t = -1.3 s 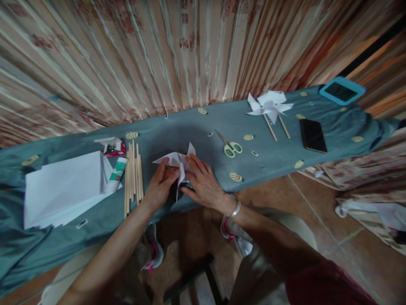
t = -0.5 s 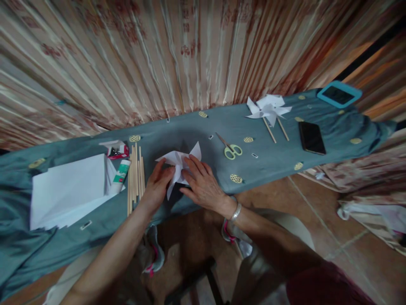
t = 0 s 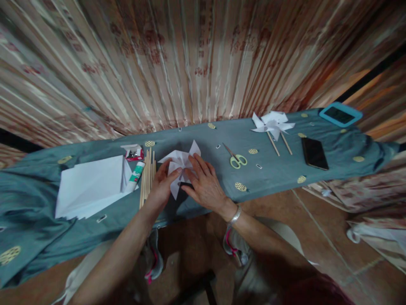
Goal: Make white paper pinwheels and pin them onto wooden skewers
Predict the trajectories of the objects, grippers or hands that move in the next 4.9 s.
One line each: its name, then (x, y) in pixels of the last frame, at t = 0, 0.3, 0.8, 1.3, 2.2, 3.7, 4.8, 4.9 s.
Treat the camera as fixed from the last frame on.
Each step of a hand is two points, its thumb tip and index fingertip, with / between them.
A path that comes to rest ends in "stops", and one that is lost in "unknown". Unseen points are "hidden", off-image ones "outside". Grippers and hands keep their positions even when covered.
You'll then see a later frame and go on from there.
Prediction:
white paper pinwheel: (183, 167) (180, 165) (169, 171) (157, 172) (162, 175) (79, 173) (21, 184) (24, 184)
left hand: (182, 169)/(176, 159) (177, 172)/(170, 160) (163, 175)/(159, 163) (155, 174)/(152, 161) (154, 180)/(150, 165) (74, 174)/(71, 170) (14, 184)/(14, 184) (17, 185)/(14, 184)
right hand: (182, 187)/(183, 171) (178, 188)/(179, 172) (168, 193)/(167, 179) (162, 195)/(152, 177) (155, 180)/(171, 155) (163, 171)/(169, 162) (129, 159)/(136, 156) (130, 157)/(135, 156)

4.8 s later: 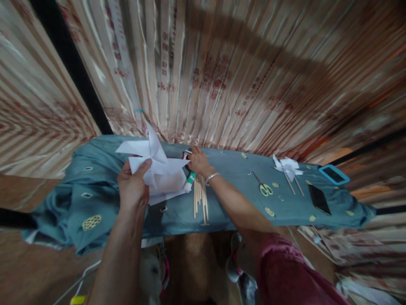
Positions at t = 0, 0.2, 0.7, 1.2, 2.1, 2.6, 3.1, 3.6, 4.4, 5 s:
white paper pinwheel: (153, 160) (154, 161) (155, 161) (160, 160) (173, 158) (197, 158) (195, 155) (191, 157) (213, 162) (226, 164)
small metal thumbtack: hidden hidden hidden hidden (200, 159) (219, 175) hidden hidden hidden (243, 176)
left hand: (155, 159)/(144, 158) (156, 160)/(145, 158) (156, 160)/(146, 158) (161, 160)/(152, 157) (177, 157)/(166, 154) (200, 159)/(191, 154) (197, 155)/(189, 152) (194, 156)/(184, 155) (212, 164)/(206, 158) (223, 165)/(217, 159)

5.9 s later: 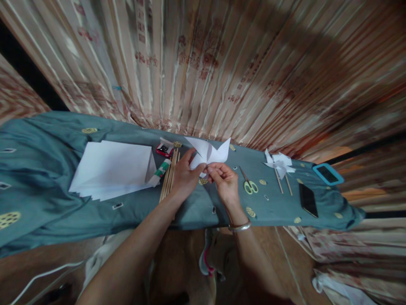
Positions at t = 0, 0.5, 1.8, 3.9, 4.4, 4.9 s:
white paper pinwheel: (208, 157) (207, 157) (205, 159) (208, 169) stops
left hand: (203, 163)/(199, 151) (204, 164)/(201, 154) (206, 167)/(203, 165) (205, 171)/(203, 169) stops

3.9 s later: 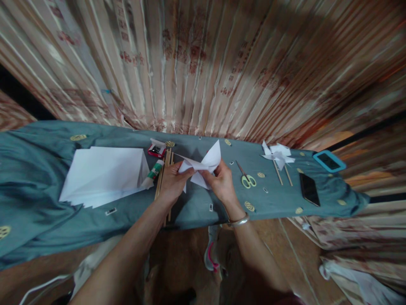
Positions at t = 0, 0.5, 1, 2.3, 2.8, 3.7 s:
white paper pinwheel: (200, 167) (201, 168) (200, 168) (199, 168) (210, 163) (223, 167)
left hand: (196, 169)/(195, 168) (197, 169)/(195, 167) (197, 170)/(195, 169) (199, 172)/(196, 169) (182, 161)/(187, 164) (173, 177)/(177, 167)
right hand: (199, 169)/(202, 160) (200, 170)/(202, 160) (199, 170)/(202, 162) (198, 171)/(203, 163) (209, 167)/(214, 161) (223, 169)/(226, 164)

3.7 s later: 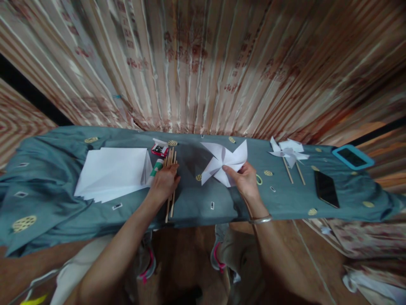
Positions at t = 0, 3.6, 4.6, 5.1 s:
white paper pinwheel: (223, 164) (261, 178) (209, 164) (206, 173)
right hand: (222, 167)/(227, 162) (259, 177)/(266, 162) (210, 169)/(209, 167) (208, 177)/(205, 175)

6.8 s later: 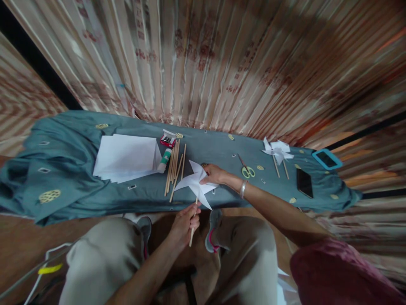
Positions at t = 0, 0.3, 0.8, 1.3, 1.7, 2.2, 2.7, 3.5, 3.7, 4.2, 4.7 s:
white paper pinwheel: (198, 183) (198, 183) (198, 183) (198, 182) (197, 183) (203, 179) (207, 172) (215, 137) (209, 132) (214, 131) (215, 130)
wooden skewer: (193, 222) (193, 222) (194, 221) (194, 219) (193, 221) (198, 219) (200, 210) (212, 168) (207, 164) (208, 162) (209, 161)
small metal thumbtack: hidden hidden hidden hidden hidden hidden (209, 171) (215, 137) (209, 132) (214, 131) (215, 130)
left hand: (201, 205)/(200, 206) (202, 204)/(201, 205) (201, 207)/(201, 207) (200, 206)/(201, 208) (200, 206)/(202, 207) (204, 202)/(206, 204) (207, 194)/(209, 197) (217, 159)/(213, 160) (213, 155)/(209, 156) (213, 157)/(209, 157) (212, 164)/(207, 162)
right hand: (201, 184)/(200, 182) (201, 185)/(202, 182) (200, 185)/(203, 184) (201, 185)/(203, 184) (201, 185)/(202, 184) (207, 180)/(207, 174) (213, 167)/(212, 155) (237, 155)/(233, 154) (221, 160)/(215, 163) (202, 173)/(203, 177) (204, 170)/(203, 175)

